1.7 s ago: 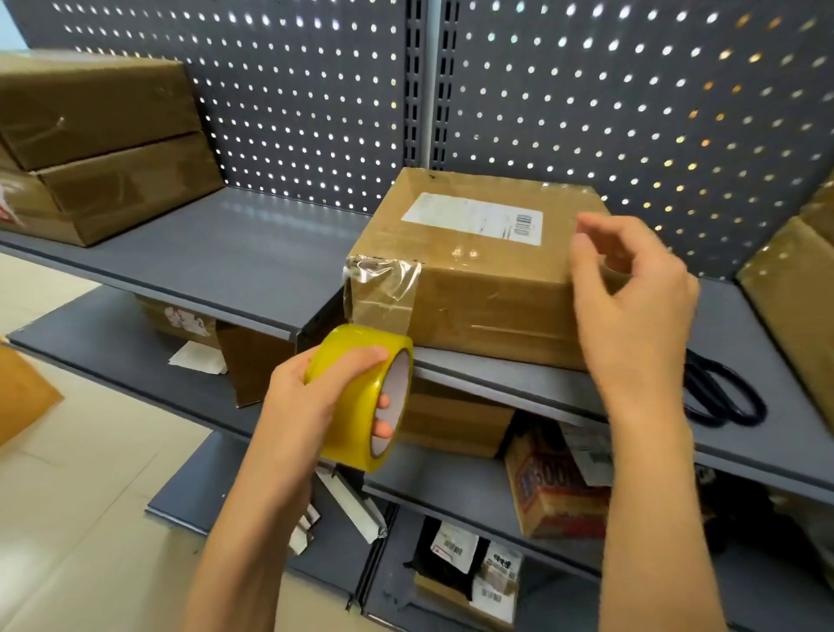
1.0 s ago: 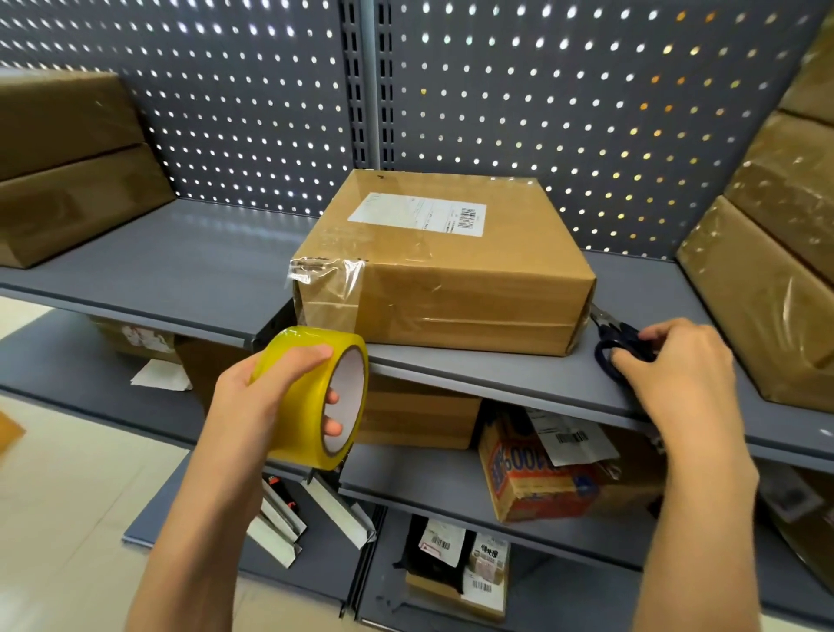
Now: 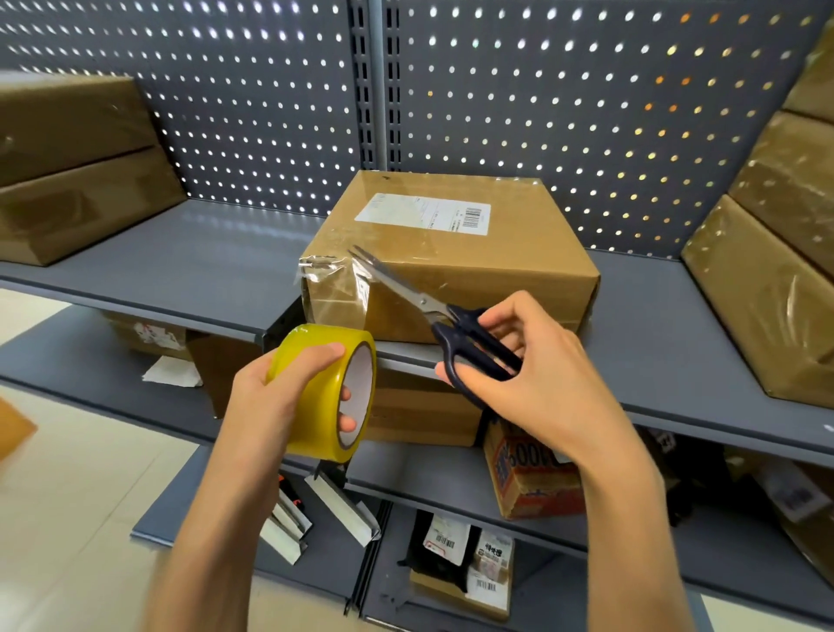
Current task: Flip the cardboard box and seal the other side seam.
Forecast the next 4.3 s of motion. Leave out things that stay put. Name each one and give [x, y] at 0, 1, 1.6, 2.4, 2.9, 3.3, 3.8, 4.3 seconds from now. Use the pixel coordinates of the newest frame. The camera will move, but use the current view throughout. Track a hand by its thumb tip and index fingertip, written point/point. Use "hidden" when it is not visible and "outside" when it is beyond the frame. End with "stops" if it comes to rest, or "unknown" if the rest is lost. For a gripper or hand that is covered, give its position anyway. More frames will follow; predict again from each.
yellow tape roll: [327, 392] [326, 393] [325, 395] [375, 418] [475, 401] [498, 379] [319, 123] [218, 200]
black-handled scissors: [451, 323] [415, 343] [419, 347] [553, 263] [654, 310] [630, 326] [638, 334] [647, 343]
left hand: [339, 340]/[345, 359] [341, 341]/[349, 356] [336, 342]/[344, 361] [417, 402]/[394, 400] [548, 412]/[494, 391] [545, 367]/[525, 372] [376, 135]/[349, 138] [239, 231]/[237, 194]
right hand: [432, 365]/[472, 328] [392, 375]/[437, 345] [401, 382]/[440, 353] [521, 304]/[573, 283] [658, 322]/[686, 315] [635, 325]/[653, 321] [542, 173]/[555, 173] [298, 148]/[322, 156]

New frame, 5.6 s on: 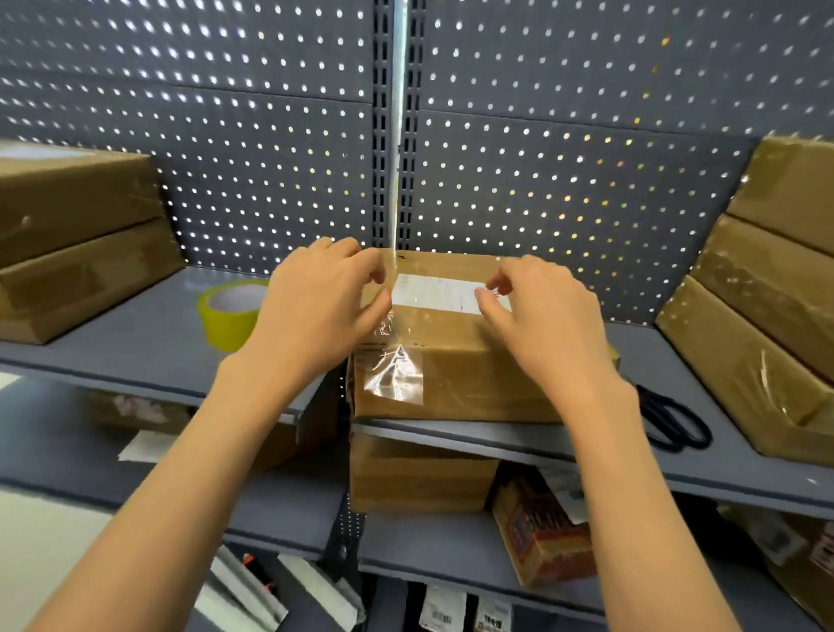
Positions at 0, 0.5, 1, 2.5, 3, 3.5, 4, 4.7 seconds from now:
cardboard box with white label: [469, 334] [469, 334] [469, 334] [483, 326] [510, 211] [545, 196] [534, 185] [492, 203]
left hand: [390, 281]/[370, 284] [384, 343]/[380, 310] [389, 349]/[398, 310] [375, 310]/[359, 294] [369, 237]/[341, 204] [388, 240]/[372, 208] [383, 241]/[360, 201] [340, 263]/[303, 214]
right hand: [482, 278]/[492, 281] [383, 344]/[385, 301] [392, 353]/[417, 324] [579, 329]/[596, 322] [626, 272]/[655, 245] [662, 272]/[701, 242] [662, 273]/[686, 238] [609, 292]/[620, 254]

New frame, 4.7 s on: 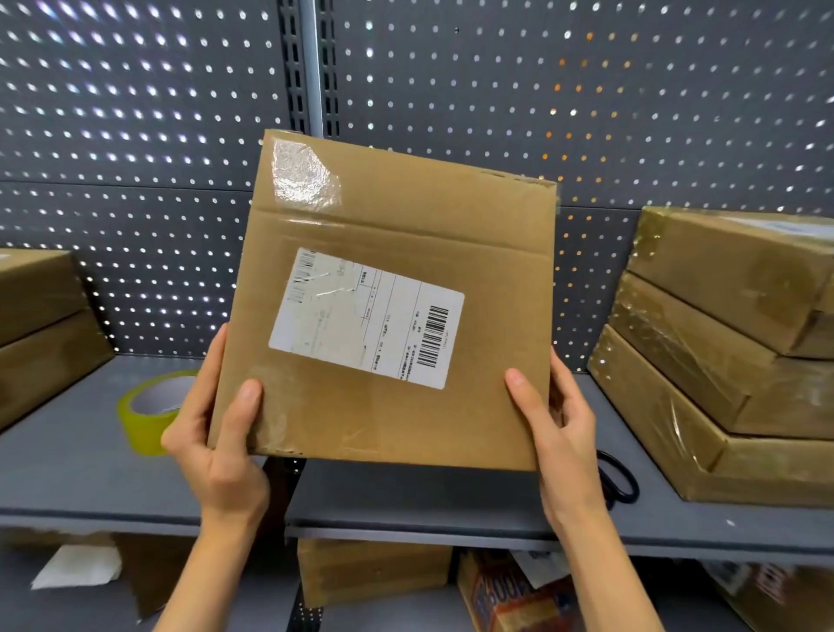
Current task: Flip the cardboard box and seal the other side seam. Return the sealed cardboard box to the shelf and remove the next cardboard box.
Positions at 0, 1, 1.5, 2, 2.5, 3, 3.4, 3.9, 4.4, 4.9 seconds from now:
cardboard box with white label: [394, 308] [405, 325] [423, 227] [452, 240] [523, 184] [797, 47] outside outside outside outside
left hand: [249, 379]/[213, 329] [247, 367]/[227, 318] [358, 391]/[298, 305] [326, 356]/[337, 310] [370, 276]/[384, 251] [771, 72]/[630, 58] outside outside outside outside
right hand: [509, 381]/[525, 332] [571, 211]/[532, 242] [634, 251]/[581, 277] [654, 324]/[624, 298] [797, 266]/[727, 236] outside outside outside outside outside

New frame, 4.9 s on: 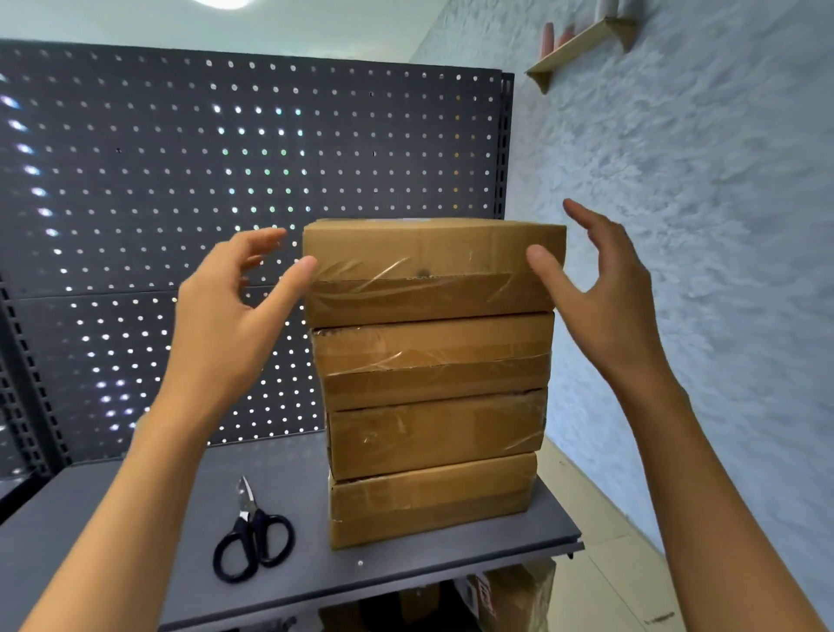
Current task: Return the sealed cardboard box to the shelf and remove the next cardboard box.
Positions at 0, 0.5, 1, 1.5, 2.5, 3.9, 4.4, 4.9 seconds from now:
left hand: [313, 257]/[291, 228] [170, 470]/[141, 455] outside outside outside outside outside outside
right hand: [536, 243]/[565, 195] [394, 426]/[407, 390] [110, 524]/[135, 477] outside outside outside outside outside

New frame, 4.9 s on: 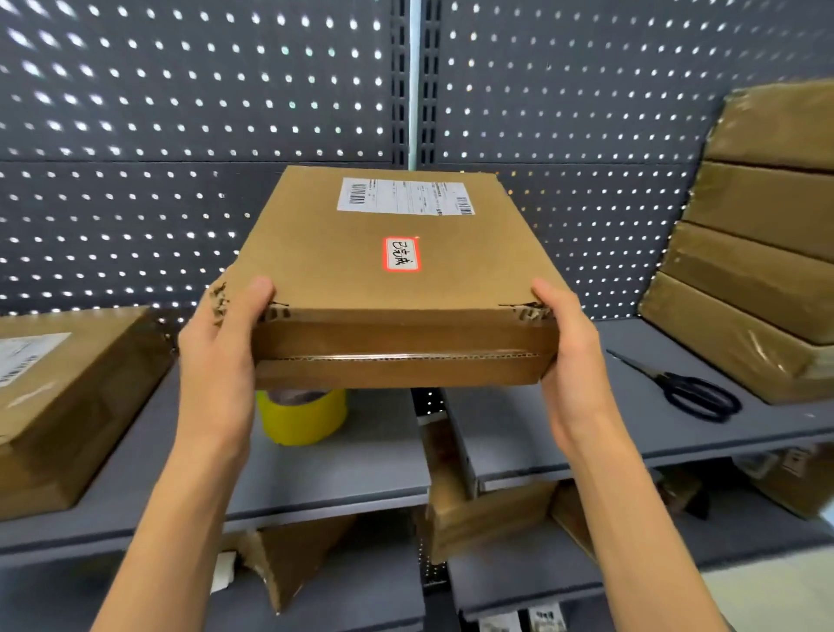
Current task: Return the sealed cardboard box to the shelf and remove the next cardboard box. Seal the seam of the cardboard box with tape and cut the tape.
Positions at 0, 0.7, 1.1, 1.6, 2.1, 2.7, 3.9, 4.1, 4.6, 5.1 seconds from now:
cardboard box with white label and small red sticker: [394, 274] [529, 335] [516, 353] [524, 354] stops
left hand: [260, 278]/[275, 282] [442, 354]/[440, 339] [443, 368]/[430, 357] [480, 351]/[439, 322] [617, 370]/[584, 354] [625, 367]/[595, 342] [576, 379]/[553, 366] [499, 390]/[476, 381] [314, 410]/[305, 403] [327, 411]/[310, 397]
right hand: [532, 280]/[506, 273] [644, 334]/[598, 325] [600, 348]/[581, 342] [622, 340]/[617, 317] [620, 374]/[607, 341] [630, 376]/[622, 342] [608, 374]/[592, 348] [548, 382]/[536, 357] [382, 402]/[373, 382] [373, 402]/[370, 389]

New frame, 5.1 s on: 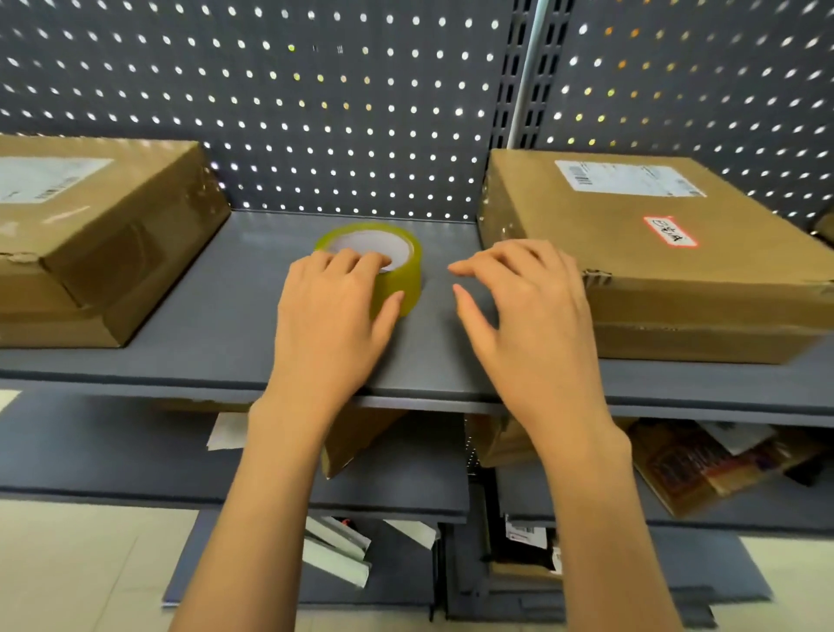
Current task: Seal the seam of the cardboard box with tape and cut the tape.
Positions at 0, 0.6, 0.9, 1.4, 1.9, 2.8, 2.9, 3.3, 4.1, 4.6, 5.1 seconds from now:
yellow tape roll: [373, 267] [440, 204] [723, 238] outside outside outside outside outside outside outside outside
left hand: [398, 288]/[377, 271] [489, 217]/[459, 224] [776, 257]/[727, 275] outside outside outside outside outside outside outside outside
right hand: [461, 283]/[457, 267] [564, 236]/[554, 216] [788, 166]/[717, 144] outside outside outside outside outside outside [832, 204]/outside [755, 233]/[776, 220]

